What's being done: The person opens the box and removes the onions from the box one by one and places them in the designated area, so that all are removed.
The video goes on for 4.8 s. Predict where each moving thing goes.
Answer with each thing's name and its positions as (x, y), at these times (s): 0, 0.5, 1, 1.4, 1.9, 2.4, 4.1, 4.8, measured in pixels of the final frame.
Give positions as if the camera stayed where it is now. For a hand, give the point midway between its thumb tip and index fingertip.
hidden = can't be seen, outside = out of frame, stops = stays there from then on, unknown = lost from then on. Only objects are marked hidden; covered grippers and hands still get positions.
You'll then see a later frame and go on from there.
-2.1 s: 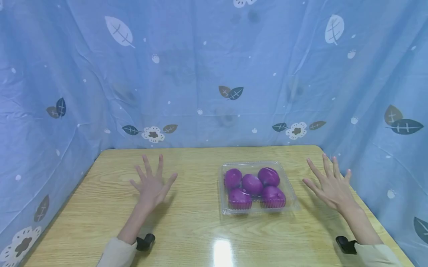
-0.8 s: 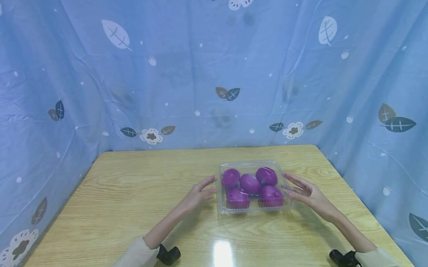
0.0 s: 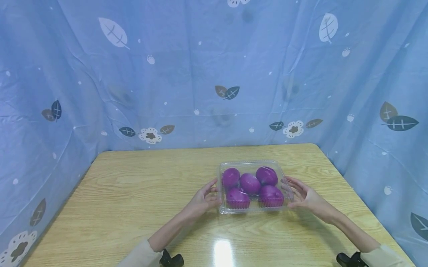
left hand: (220, 191) (221, 195) (222, 193) (221, 193) (221, 193) (221, 193) (223, 199) (227, 202)
right hand: (289, 191) (289, 195) (290, 200) (292, 201) (294, 201) (296, 202) (295, 199) (297, 198)

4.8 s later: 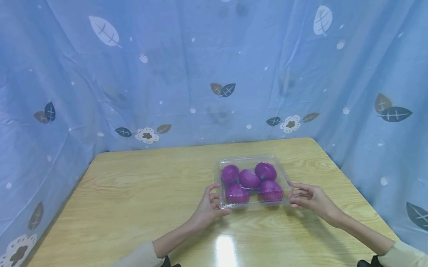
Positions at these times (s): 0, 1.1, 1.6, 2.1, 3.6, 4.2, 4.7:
clear plastic clamshell box: (253, 184) (253, 186) (253, 186) (253, 185) (264, 196) stops
left hand: (226, 199) (222, 195) (220, 178) (217, 149) (223, 157) (225, 159) (223, 151)
right hand: (294, 193) (292, 195) (294, 188) (292, 205) (309, 215) (306, 212) (306, 208)

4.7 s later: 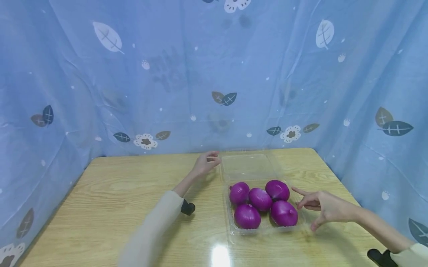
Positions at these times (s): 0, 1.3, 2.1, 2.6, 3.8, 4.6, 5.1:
purple onion: (239, 193) (236, 193) (238, 189) (240, 191) (241, 187) (239, 195) (227, 193)
left hand: (222, 158) (249, 196) (249, 196) (251, 184) (253, 180) (253, 191) (237, 197)

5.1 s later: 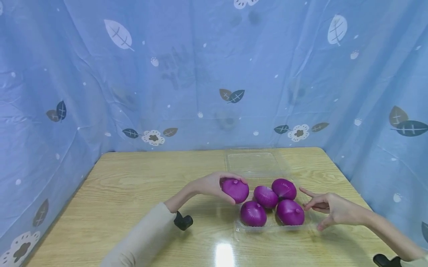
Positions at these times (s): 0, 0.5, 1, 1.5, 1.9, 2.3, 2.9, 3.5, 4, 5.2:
purple onion: (235, 191) (223, 170) (213, 153) (211, 156) (207, 161) (205, 164) stops
left hand: (243, 195) (229, 172) (220, 154) (216, 157) (213, 162) (209, 165) (212, 168) (209, 167) (210, 167) (209, 160)

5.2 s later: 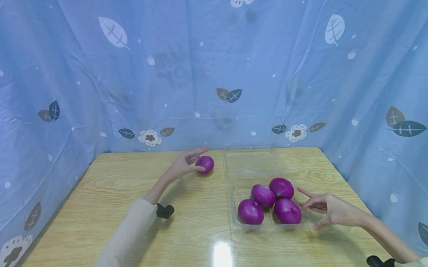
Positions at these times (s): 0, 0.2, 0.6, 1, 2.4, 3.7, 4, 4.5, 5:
purple onion: (250, 211) (250, 211) (250, 211) (250, 211) (247, 214) (244, 194) (237, 193) (220, 182) (208, 193)
left hand: (207, 160) (215, 166) (241, 189) (256, 194) (257, 220) (252, 198) (247, 194) (230, 183) (216, 195)

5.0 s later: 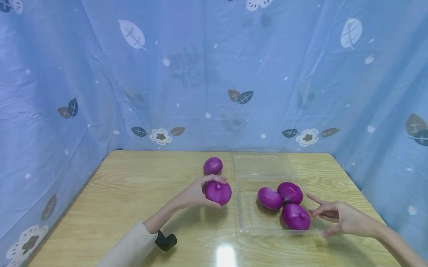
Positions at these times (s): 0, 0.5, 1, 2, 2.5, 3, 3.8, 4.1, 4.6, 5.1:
purple onion: (218, 193) (208, 184) (200, 173) (191, 162) (190, 161) stops
left hand: (225, 196) (214, 186) (204, 175) (195, 162) (195, 161) (193, 162) (189, 162) (190, 163) (190, 164) (185, 163)

